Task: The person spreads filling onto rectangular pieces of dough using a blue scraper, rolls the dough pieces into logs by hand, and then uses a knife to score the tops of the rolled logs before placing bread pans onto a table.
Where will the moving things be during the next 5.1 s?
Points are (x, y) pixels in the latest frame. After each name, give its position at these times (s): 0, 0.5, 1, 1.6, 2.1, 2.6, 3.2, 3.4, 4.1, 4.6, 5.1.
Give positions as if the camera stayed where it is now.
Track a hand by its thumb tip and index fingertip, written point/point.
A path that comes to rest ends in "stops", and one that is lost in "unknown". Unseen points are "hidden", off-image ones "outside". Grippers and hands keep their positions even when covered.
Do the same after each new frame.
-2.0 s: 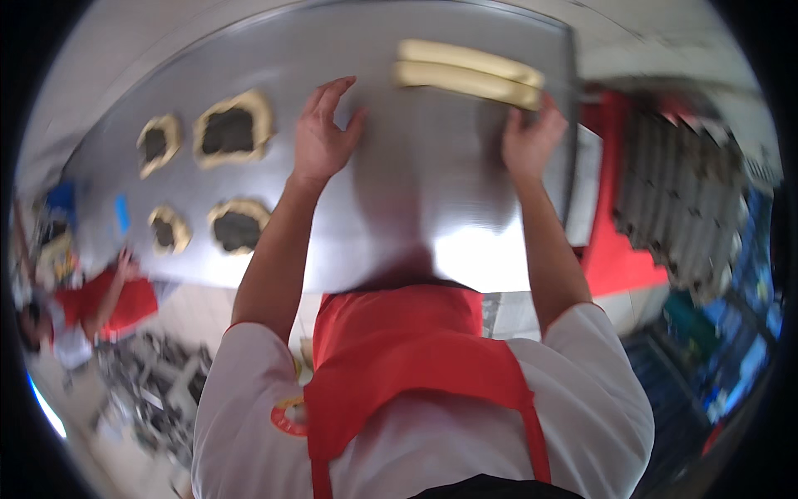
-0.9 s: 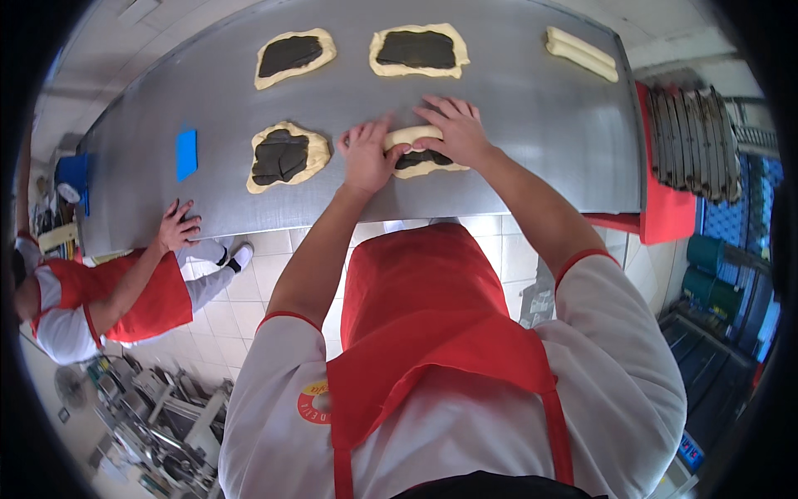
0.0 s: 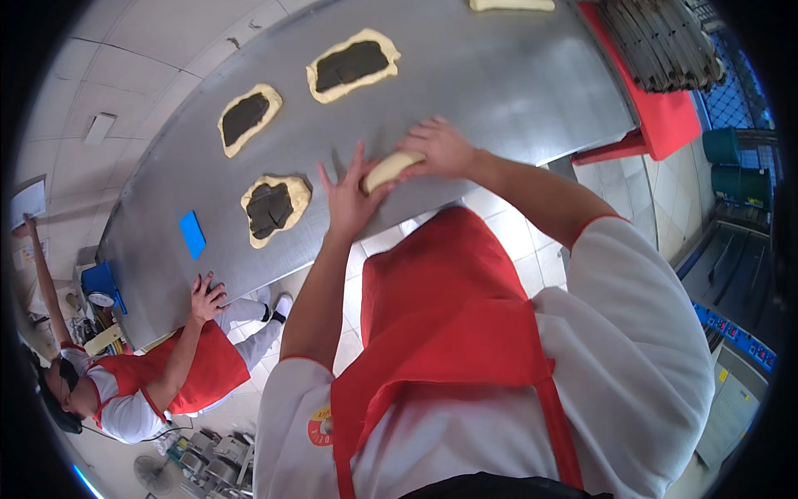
dough piece with dark filling: (390, 168) (385, 151) (396, 161) (398, 159) (410, 169) (393, 138) (408, 152) (405, 145) (511, 12) stops
dough piece with dark filling: (352, 65) (352, 65) (352, 65) (352, 65) (352, 65) (352, 65) (352, 65) (352, 65) (352, 65) (341, 70) (339, 81)
left hand: (395, 191)/(363, 149) (388, 161)/(358, 128) (396, 181)/(373, 149) (399, 174)/(380, 144) (415, 185)/(397, 155) (401, 147)/(381, 115) (375, 196)/(345, 161) (368, 181)/(357, 154) (479, 28)/(472, 10) (321, 65)/(304, 57) (329, 81)/(323, 64)
right hand: (406, 178)/(403, 147) (397, 152)/(398, 121) (409, 173)/(409, 144) (407, 176)/(400, 145) (420, 190)/(417, 154) (398, 135)/(390, 105) (465, 144)/(449, 109) (456, 132)/(435, 113) (546, 23)/(545, 9) (354, 42)/(346, 26) (345, 77)/(334, 60)

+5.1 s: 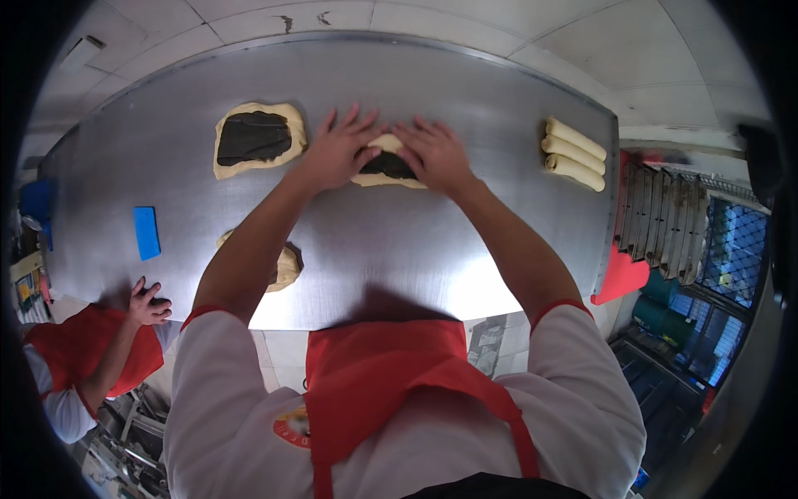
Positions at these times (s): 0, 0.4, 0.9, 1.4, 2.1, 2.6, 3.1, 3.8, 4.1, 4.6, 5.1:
dough piece with dark filling: (389, 162) (389, 167) (390, 161) (393, 176) (404, 180) (425, 234) (442, 257) (451, 271) (449, 270) (569, 194) (557, 179)
left hand: (378, 151)/(383, 126) (380, 176)/(378, 145) (384, 163)/(373, 119) (380, 184)/(376, 144) (391, 194)/(387, 157) (407, 252)/(412, 220) (438, 231)/(420, 199) (414, 308)/(382, 286) (409, 291)/(403, 259) (540, 199)/(542, 172) (533, 206)/(540, 175)
right hand: (395, 158)/(396, 131) (389, 188)/(404, 158) (395, 171)/(411, 145) (398, 185)/(413, 157) (405, 195)/(418, 161) (455, 241)/(436, 217) (444, 225)/(453, 193) (489, 270)/(502, 243) (491, 259)/(492, 235) (591, 208)/(598, 189) (585, 198)/(595, 186)

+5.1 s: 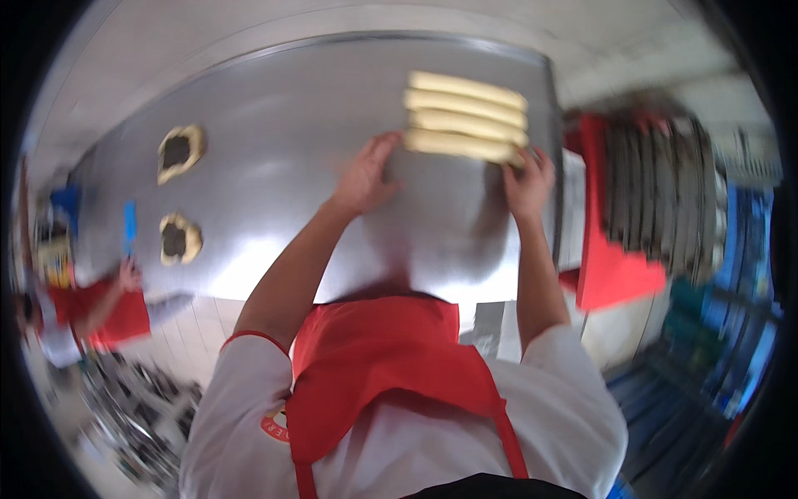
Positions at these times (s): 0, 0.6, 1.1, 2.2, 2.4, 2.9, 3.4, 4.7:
dough piece with dark filling: (178, 238) (190, 232) (189, 243) (187, 253) (183, 243) (185, 254) (192, 255) (202, 244)
left hand: (401, 176)/(400, 138) (185, 213)/(183, 194) (186, 245)/(193, 224) (187, 255)/(186, 229) (185, 247)/(176, 223) (184, 255)/(177, 233) (193, 256)/(183, 232) (204, 257)/(197, 235)
right hand: (510, 166)/(522, 148) (187, 212)/(186, 191) (189, 252)/(194, 227) (193, 266)/(190, 244) (195, 247)/(190, 227) (195, 258)/(191, 234) (201, 254)/(201, 230) (218, 250)/(212, 226)

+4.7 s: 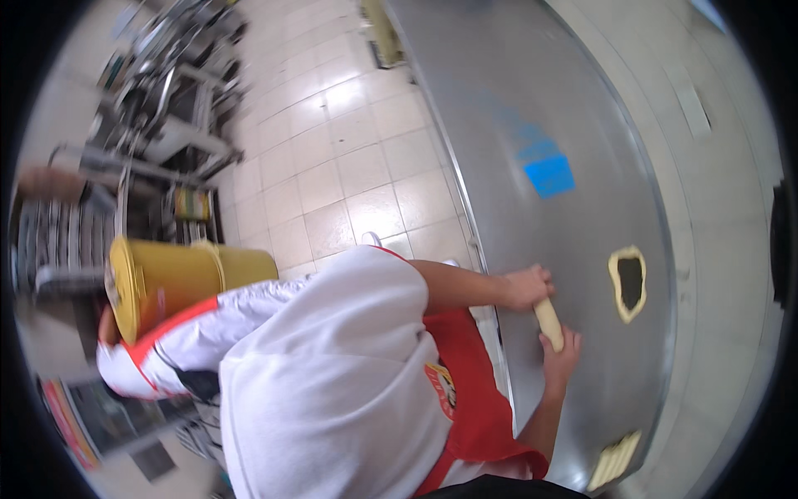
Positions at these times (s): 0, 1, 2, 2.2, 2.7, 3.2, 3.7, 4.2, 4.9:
dough piece with dark filling: (547, 319) (557, 332) (592, 463) (597, 469) stops
left hand: (525, 311)/(546, 294) (557, 347)/(572, 321) (588, 445)/(605, 438) (592, 451)/(607, 446) (604, 431)/(626, 425) (631, 273)/(637, 250) (548, 307)/(560, 285) outside outside
right hand: (542, 338)/(562, 324) (560, 335)/(571, 317) (578, 476)/(593, 471) (583, 483)/(595, 485) (583, 488)/(592, 490) (607, 367)/(621, 360) (605, 354)/(619, 348) (605, 351)/(617, 346) unknown

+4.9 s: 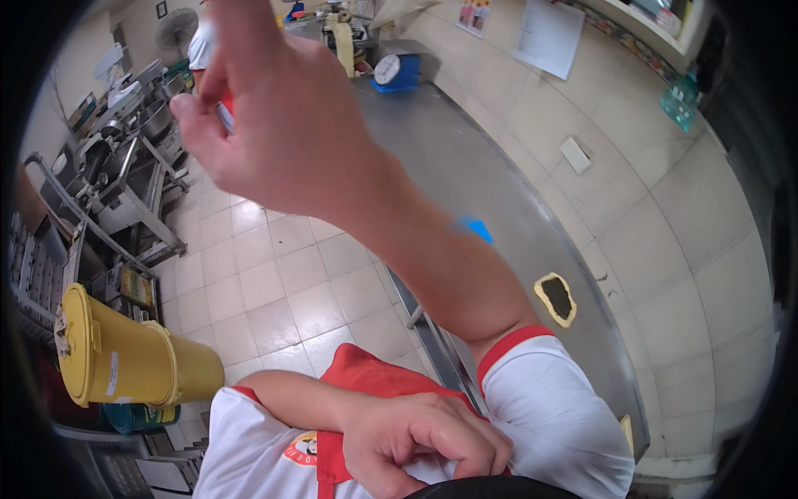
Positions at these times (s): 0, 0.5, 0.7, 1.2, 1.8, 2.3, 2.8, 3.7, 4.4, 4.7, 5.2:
dough piece with dark filling: (556, 299) (556, 299) (556, 299) (556, 299) (556, 299) (556, 299) (556, 299) (549, 315) (546, 309) (540, 311) (551, 308)
left hand: outside (191, 392)/(239, 392) (208, 293)/(242, 300) (294, 354)/(286, 355) (323, 317)/(319, 317) (455, 312)/(455, 305) (534, 294)/(535, 279) (547, 307)/(552, 303) (535, 308)/(543, 301) (529, 309)/(538, 300) (546, 305)/(556, 291)
right hand: (206, 124)/outside (366, 336)/(371, 312) (377, 331)/(385, 317) (399, 348)/(411, 338) (476, 328)/(485, 320) (542, 395)/(557, 393) (566, 351)/(574, 347) (552, 311)/(558, 307) (543, 316)/(554, 311) (535, 319)/(549, 318) (546, 313)/(562, 308)

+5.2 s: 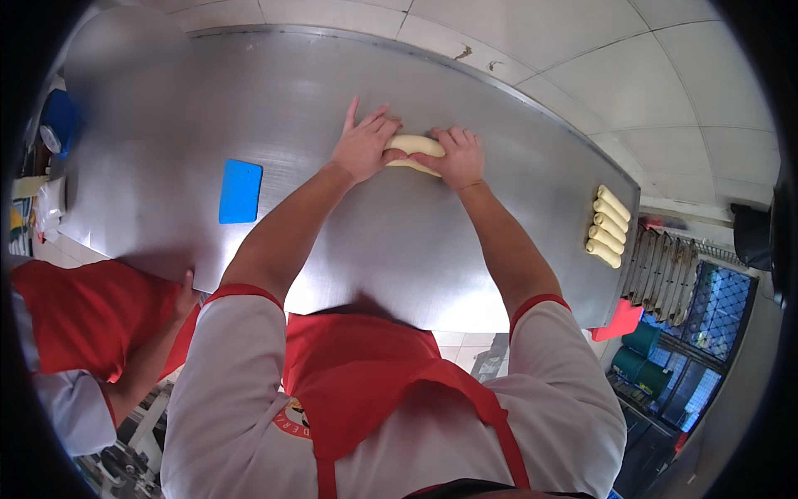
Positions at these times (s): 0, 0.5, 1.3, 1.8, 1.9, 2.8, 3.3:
dough piece with dark filling: (415, 150) (416, 163) (425, 169) (371, 248) (377, 255) (397, 208) (387, 239)
left hand: (405, 155)/(403, 122) (399, 174)/(397, 141) (415, 184)/(412, 159) (367, 270)/(375, 244) (374, 277)/(380, 248) (415, 190)/(412, 158) (353, 257)/(344, 219)
right hand: (414, 158)/(430, 134) (416, 173)/(428, 149) (419, 191)/(429, 160) (384, 265)/(392, 240) (379, 272)/(390, 246) (422, 187)/(441, 169) (434, 260)/(451, 237)

